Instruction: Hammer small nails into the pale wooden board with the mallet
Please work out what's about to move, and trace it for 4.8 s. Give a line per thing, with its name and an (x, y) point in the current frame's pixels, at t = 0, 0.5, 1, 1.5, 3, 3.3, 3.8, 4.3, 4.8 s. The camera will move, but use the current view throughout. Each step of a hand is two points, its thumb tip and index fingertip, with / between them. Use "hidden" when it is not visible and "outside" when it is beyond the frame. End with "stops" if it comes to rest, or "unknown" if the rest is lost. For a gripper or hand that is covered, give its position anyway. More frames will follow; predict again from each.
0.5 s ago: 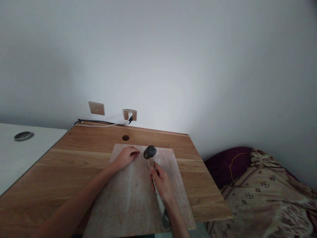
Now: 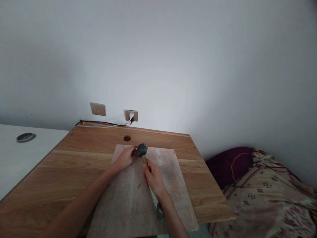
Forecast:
black-headed mallet with white handle: (149, 175) (168, 181) (162, 183) (162, 183) (143, 176) (143, 177) (151, 174) stops
small metal nail: (152, 168) (153, 169) (148, 161) (149, 164) (132, 150) (131, 151) hidden hidden hidden
small metal nail: (140, 185) (140, 185) (140, 185) (140, 185) (140, 185) (141, 185) (144, 185) (146, 185) (128, 152)
left hand: (136, 156)/(140, 150) (150, 174)/(151, 177) (144, 167)/(145, 168) (144, 168)/(147, 170) (130, 156)/(135, 148) (130, 155)/(136, 148) (137, 183)/(139, 182) (145, 190)/(148, 187) (127, 154)/(129, 154)
right hand: (143, 164)/(140, 165) (164, 167)/(163, 174) (158, 172)/(157, 178) (157, 173)/(156, 179) (138, 167)/(135, 164) (138, 167)/(135, 165) (148, 163)/(147, 164) stops

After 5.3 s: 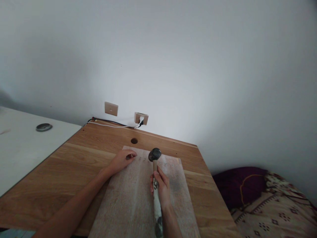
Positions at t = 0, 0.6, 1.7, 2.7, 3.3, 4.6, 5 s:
black-headed mallet with white handle: (156, 183) (152, 184) (156, 203) (150, 192) stops
pale wooden board: (148, 192) (148, 192) (148, 192) (190, 198) (172, 194) (147, 189) (147, 189)
left hand: (134, 157)/(136, 158) (134, 158)/(136, 157) (134, 157)/(138, 152) (164, 202)/(164, 192) (146, 197)/(150, 189) (138, 143)/(136, 146) (140, 155)/(139, 158)
right hand: (154, 170)/(151, 170) (150, 172)/(147, 171) (162, 191)/(159, 189) (214, 223)/(210, 213) outside/(209, 220) (173, 152)/(169, 157) (165, 159)/(165, 162)

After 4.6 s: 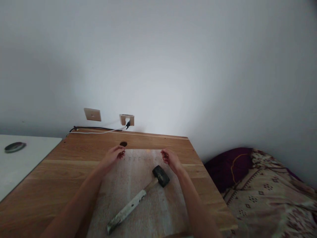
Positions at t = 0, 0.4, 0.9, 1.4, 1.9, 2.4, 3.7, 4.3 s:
left hand: (125, 147)/(125, 150) (130, 159)/(130, 161) (132, 150)/(129, 155) (136, 152)/(133, 158) (139, 161)/(138, 161) (140, 152)/(139, 153) (126, 168)/(129, 169) (101, 208)/(104, 196)
right hand: (163, 149)/(160, 155) (157, 158)/(157, 161) (162, 144)/(158, 150) (151, 150)/(152, 154) (145, 157)/(146, 161) (137, 151)/(143, 156) (141, 160)/(140, 163) (178, 190)/(181, 183)

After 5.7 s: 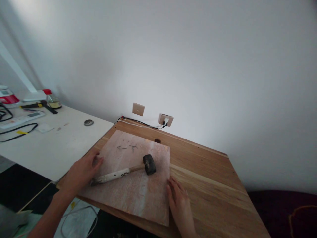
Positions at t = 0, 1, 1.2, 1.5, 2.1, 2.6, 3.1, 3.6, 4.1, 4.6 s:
black-headed mallet with white handle: (126, 171) (172, 210) (197, 220) (212, 216) (209, 214) (209, 214) (212, 221) (209, 197) (209, 201) (208, 201)
pale wooden board: (133, 171) (170, 195) stops
small metal nail: hidden (162, 159) (164, 160) (187, 164) (194, 169) (195, 170) (196, 170) (193, 165) stops
left hand: (101, 158)/(99, 155) (158, 162)/(160, 163) (160, 162)/(163, 164) (185, 166)/(189, 167) (191, 171)/(195, 171) (191, 171)/(195, 172) (192, 171)/(196, 172) (191, 170)/(195, 167) stops
right hand: (169, 187)/(166, 181) (176, 201)/(173, 204) (196, 212)/(192, 210) (207, 206)/(210, 201) (208, 204)/(205, 195) (207, 205)/(204, 196) (209, 203)/(205, 200) (208, 181)/(206, 182) (208, 184)/(208, 185) (207, 185)/(206, 186)

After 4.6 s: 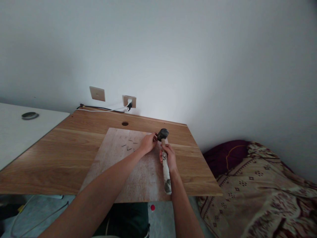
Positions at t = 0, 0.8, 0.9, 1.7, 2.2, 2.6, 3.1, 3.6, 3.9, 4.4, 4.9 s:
small metal nail: hidden hidden hidden (132, 139) (151, 136) (151, 139) (151, 137) stops
left hand: (155, 141)/(158, 138) (154, 142)/(158, 137) (154, 142)/(158, 137) (128, 143)/(128, 141) (149, 139)/(152, 139) (150, 140)/(153, 140) (149, 140)/(152, 140) (149, 140)/(152, 139) (149, 139)/(153, 138) (150, 141)/(153, 140) (149, 141)/(152, 136)
right hand: (163, 146)/(164, 148) (162, 146)/(163, 148) (162, 147)/(163, 148) (163, 146)/(164, 147) (163, 145)/(163, 146) (162, 145)/(163, 146) (163, 146)/(163, 146) (159, 143)/(159, 142) (159, 145)/(159, 144) (160, 145)/(160, 145) (157, 146)/(157, 146)

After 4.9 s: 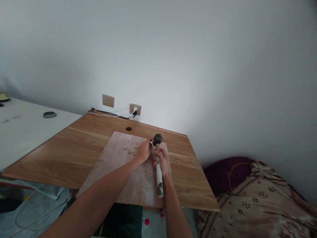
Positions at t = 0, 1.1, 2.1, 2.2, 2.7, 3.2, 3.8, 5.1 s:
small metal nail: (151, 143) (150, 142) (150, 142) (151, 143) (145, 141) (145, 140) (151, 141) (147, 142)
left hand: (149, 147)/(153, 142) (149, 148)/(152, 141) (149, 148)/(152, 141) (149, 148)/(152, 142) (145, 148)/(143, 146) (141, 146)/(144, 145) (146, 145)/(151, 145) (145, 147)/(149, 143)
right hand: (157, 151)/(157, 152) (154, 149)/(153, 152) (157, 146)/(155, 150) (160, 148)/(156, 149) (162, 148)/(158, 149) (161, 148)/(157, 149) (161, 148)/(157, 148) (153, 144)/(151, 147)

